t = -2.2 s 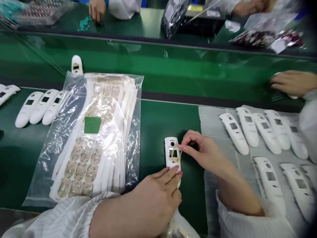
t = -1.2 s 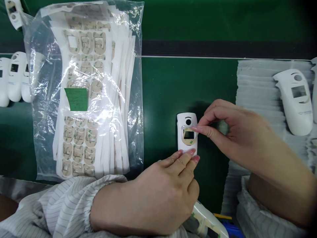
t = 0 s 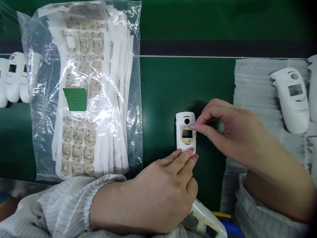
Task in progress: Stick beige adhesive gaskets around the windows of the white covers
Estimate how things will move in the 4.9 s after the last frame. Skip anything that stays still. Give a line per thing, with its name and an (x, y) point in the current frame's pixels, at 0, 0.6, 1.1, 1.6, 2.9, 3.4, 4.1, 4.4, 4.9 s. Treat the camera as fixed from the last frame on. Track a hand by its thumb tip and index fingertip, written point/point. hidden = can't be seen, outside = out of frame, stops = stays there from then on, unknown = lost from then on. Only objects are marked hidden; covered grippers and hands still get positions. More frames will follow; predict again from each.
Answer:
right hand: (192, 122)/(200, 130) (190, 123)/(198, 129) (191, 124)/(197, 129) (196, 119)/(195, 123) (189, 126)/(185, 126) (186, 125)/(186, 131) (184, 122)/(184, 128) (188, 121)/(187, 122) (192, 127)/(192, 127)

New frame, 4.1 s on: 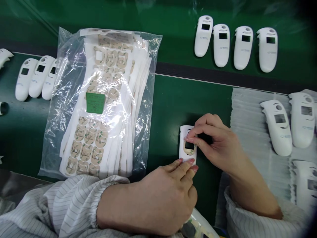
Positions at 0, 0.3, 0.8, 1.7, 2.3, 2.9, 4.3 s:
left hand: (189, 202)/(189, 186) (189, 203)/(189, 187) (189, 204)/(188, 187) (190, 204)/(187, 189) (189, 202)/(188, 189) (203, 202)/(203, 186) (181, 134)/(177, 139)
right hand: (189, 134)/(188, 140) (192, 134)/(191, 135) (195, 139)/(195, 139) (193, 135)/(196, 139) (192, 136)/(198, 139) (194, 137)/(197, 139) (187, 150)/(190, 132)

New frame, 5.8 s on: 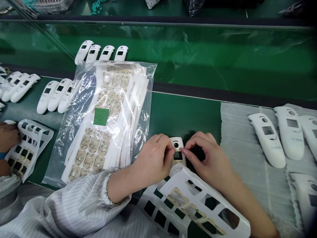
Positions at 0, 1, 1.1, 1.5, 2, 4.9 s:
white plastic cover: (177, 157) (178, 157) (177, 158) (177, 155) (177, 155) (232, 57)
left hand: (171, 149)/(172, 154) (169, 151)/(172, 149) (168, 150)/(171, 150) (164, 150)/(171, 150) (166, 151)/(171, 151) (195, 190)/(168, 172)
right hand: (183, 147)/(187, 153) (183, 148)/(186, 151) (182, 148)/(185, 148) (176, 149)/(182, 141) (178, 154)/(184, 141) (233, 228)/(217, 207)

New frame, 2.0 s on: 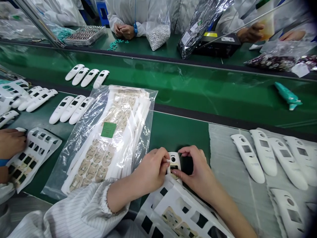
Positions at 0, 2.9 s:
white plastic cover: (174, 167) (204, 103)
white gasket backing sheet: (178, 215) (190, 210)
left hand: (164, 163)/(169, 163) (188, 191)/(167, 181)
right hand: (175, 167)/(180, 155) (218, 225)/(208, 214)

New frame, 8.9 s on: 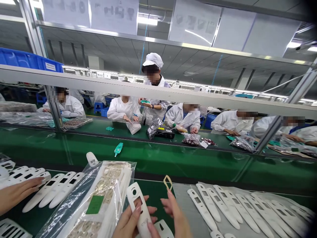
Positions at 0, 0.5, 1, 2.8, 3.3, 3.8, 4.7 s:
white plastic cover: (140, 210) (143, 202) (146, 194) (156, 197) (155, 197) (157, 200) (159, 201)
beige adhesive gasket: hidden hidden hidden hidden (166, 191) (160, 196) (160, 196)

